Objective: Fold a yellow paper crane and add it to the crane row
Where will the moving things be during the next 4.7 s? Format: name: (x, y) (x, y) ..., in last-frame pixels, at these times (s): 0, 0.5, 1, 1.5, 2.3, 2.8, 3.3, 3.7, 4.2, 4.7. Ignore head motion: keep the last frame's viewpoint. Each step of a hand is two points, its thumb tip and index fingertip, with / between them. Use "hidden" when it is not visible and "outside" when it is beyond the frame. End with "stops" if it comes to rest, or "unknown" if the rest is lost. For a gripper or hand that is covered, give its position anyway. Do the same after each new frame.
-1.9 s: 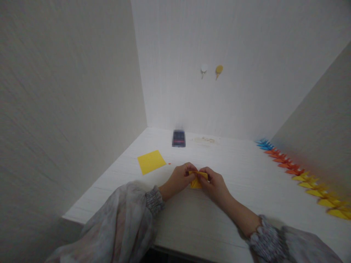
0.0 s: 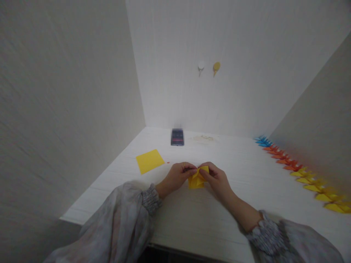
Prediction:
left hand: (197, 171)/(198, 170) (199, 174)/(199, 171) (198, 172)/(200, 173) (198, 173)/(198, 173) (197, 175)/(197, 173) (196, 174)/(196, 174) (198, 175)/(197, 175) (200, 179)/(198, 173) (200, 183)/(200, 170) (195, 169)/(193, 163)
right hand: (202, 170)/(199, 170) (203, 171)/(202, 170) (207, 167)/(201, 170) (202, 168)/(200, 170) (202, 170)/(200, 171) (210, 163)/(205, 164) (200, 172)/(199, 175) (201, 170)/(200, 174) (202, 168)/(201, 173) (198, 170)/(200, 166)

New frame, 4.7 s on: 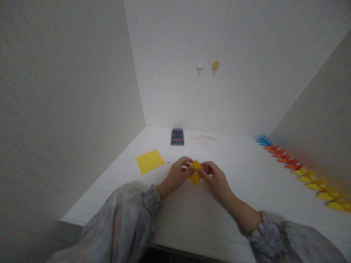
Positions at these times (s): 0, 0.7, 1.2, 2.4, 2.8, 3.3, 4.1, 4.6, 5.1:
partly folded yellow origami paper: (195, 172) (194, 171) (191, 170) (190, 169) (190, 172) (195, 188) stops
left hand: (196, 169)/(193, 163) (195, 168)/(193, 165) (194, 166)/(190, 163) (194, 164)/(194, 165) (194, 164)/(193, 170) (202, 177)/(199, 184) (203, 179)/(203, 186) (202, 180)/(202, 187) (200, 177)/(200, 184)
right hand: (199, 170)/(200, 166) (198, 170)/(196, 167) (197, 173)/(194, 165) (197, 176)/(190, 168) (195, 176)/(191, 174) (197, 170)/(195, 173) (199, 170)/(197, 173) (200, 168)/(199, 171) (196, 171)/(198, 174)

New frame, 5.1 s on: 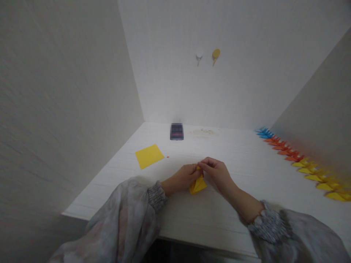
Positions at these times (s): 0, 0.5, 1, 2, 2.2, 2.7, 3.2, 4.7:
partly folded yellow origami paper: (198, 182) (198, 175) (196, 166) (195, 164) (194, 163) (195, 163) (192, 163) (200, 162)
left hand: (202, 171)/(202, 177) (199, 164)/(200, 169) (198, 162)/(196, 161) (196, 160)/(193, 157) (194, 158)/(192, 156) (194, 158)/(193, 156) (192, 154)/(190, 158) (198, 162)/(190, 160)
right hand: (199, 164)/(200, 167) (205, 157)/(203, 163) (197, 164)/(197, 169) (195, 167)/(195, 172) (197, 166)/(192, 173) (195, 170)/(193, 175) (195, 172)/(196, 177) (209, 157)/(208, 164)

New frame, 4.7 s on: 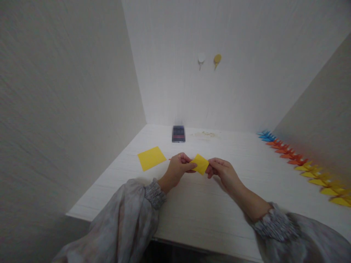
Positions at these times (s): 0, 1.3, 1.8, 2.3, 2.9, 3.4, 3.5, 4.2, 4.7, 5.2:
partly folded yellow origami paper: (200, 164) (204, 164) (207, 164) (212, 164) (208, 165) (203, 166) (202, 165) (202, 164) (198, 172) (197, 175)
left hand: (198, 164)/(190, 162) (201, 167)/(195, 158) (202, 169)/(198, 157) (201, 173)/(197, 151) (201, 171)/(197, 160) (201, 169)/(198, 165) (201, 168)/(197, 165) (199, 167)/(197, 168) (193, 172)/(196, 175) (191, 181)/(197, 182)
right hand: (209, 160)/(208, 166) (209, 158)/(207, 164) (213, 156)/(210, 162) (216, 154)/(214, 163) (213, 156)/(213, 164) (208, 160)/(204, 163) (208, 161)/(204, 161) (203, 166)/(203, 165) (202, 174)/(200, 177) (202, 179)/(199, 182)

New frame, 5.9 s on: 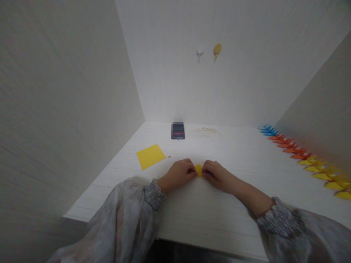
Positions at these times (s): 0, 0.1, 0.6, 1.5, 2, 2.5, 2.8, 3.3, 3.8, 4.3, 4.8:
right hand: (204, 173)/(204, 176) (204, 173)/(204, 176) (203, 172)/(204, 175) (210, 175)/(207, 178) (205, 174)/(207, 176) (205, 174)/(206, 176) (205, 174)/(206, 176) (205, 173)/(206, 175) (205, 173)/(206, 175) (205, 174)/(199, 172) (203, 184)/(196, 182)

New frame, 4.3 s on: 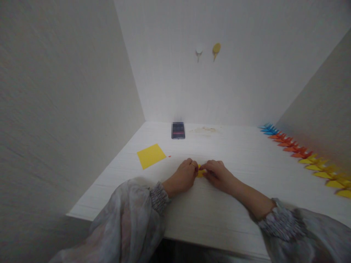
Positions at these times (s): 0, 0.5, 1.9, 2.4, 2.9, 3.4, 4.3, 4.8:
left hand: (197, 171)/(199, 172) (196, 172)/(199, 173) (196, 175)/(199, 174) (198, 171)/(200, 174) (200, 174)/(204, 176) (200, 177)/(207, 178) (198, 177)/(204, 181) (201, 176)/(203, 178)
right hand: (206, 173)/(200, 172) (204, 184)/(197, 182) (212, 176)/(222, 184) (208, 179)/(205, 178) (210, 182)/(204, 176) (211, 178)/(206, 179) (205, 170)/(206, 173) (205, 170)/(206, 172)

